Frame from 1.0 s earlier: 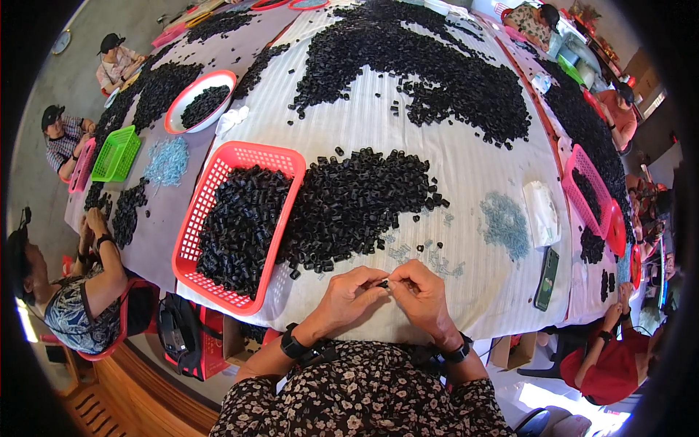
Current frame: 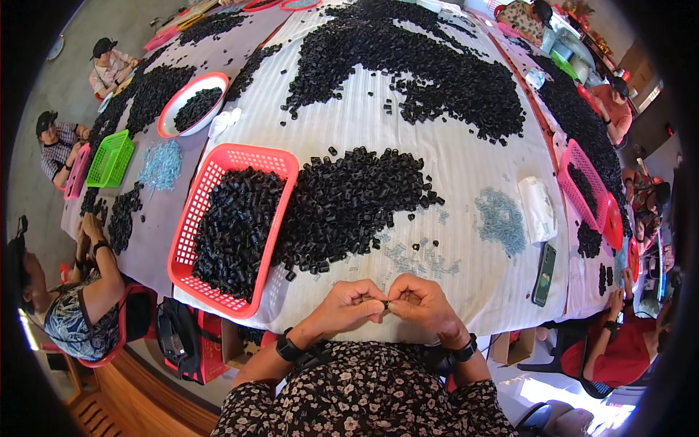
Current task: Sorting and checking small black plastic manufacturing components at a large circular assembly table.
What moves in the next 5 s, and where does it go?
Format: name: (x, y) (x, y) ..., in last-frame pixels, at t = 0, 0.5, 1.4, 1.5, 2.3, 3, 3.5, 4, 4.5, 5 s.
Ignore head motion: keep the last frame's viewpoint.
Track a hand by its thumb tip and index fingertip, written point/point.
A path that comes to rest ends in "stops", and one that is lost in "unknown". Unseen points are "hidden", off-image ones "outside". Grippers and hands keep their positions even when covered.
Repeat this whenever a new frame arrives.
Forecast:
small black plastic component: (386, 305) (386, 307) (375, 293) (375, 292) (381, 285) (384, 289) (384, 289) (384, 290) hidden hidden
left hand: (382, 306)/(385, 307) (381, 305)/(385, 306) (372, 293)/(376, 294) (371, 292)/(376, 294) (374, 289)/(380, 284) (381, 293)/(381, 292) (380, 292)/(382, 292) (381, 293)/(381, 294) (381, 286)/(378, 291) (376, 283)/(374, 285)
right hand: (390, 305)/(393, 301) (390, 308)/(393, 304) (419, 248)/(418, 242) (418, 248)/(418, 242) (393, 282)/(389, 276) (394, 290)/(389, 282) (394, 290)/(390, 282) (386, 301)/(387, 289) (377, 302)/(379, 292) (372, 297)/(371, 284)

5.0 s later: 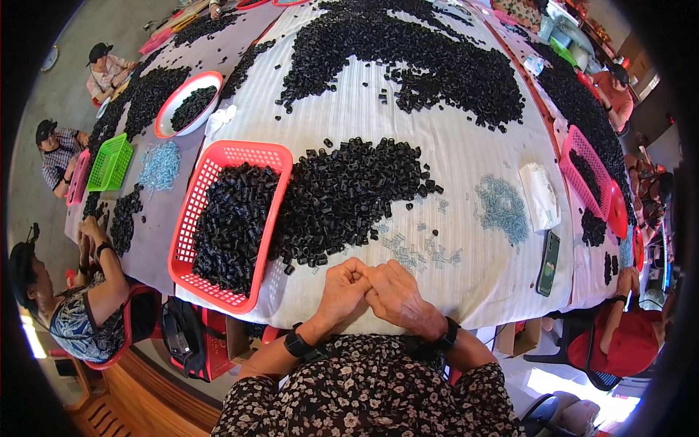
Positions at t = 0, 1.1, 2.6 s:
left hand: (374, 274)/(372, 277) (344, 246)/(344, 240) (343, 267)/(351, 259)
right hand: (371, 288)/(369, 275) (413, 241)/(412, 236) (403, 274)/(410, 270)

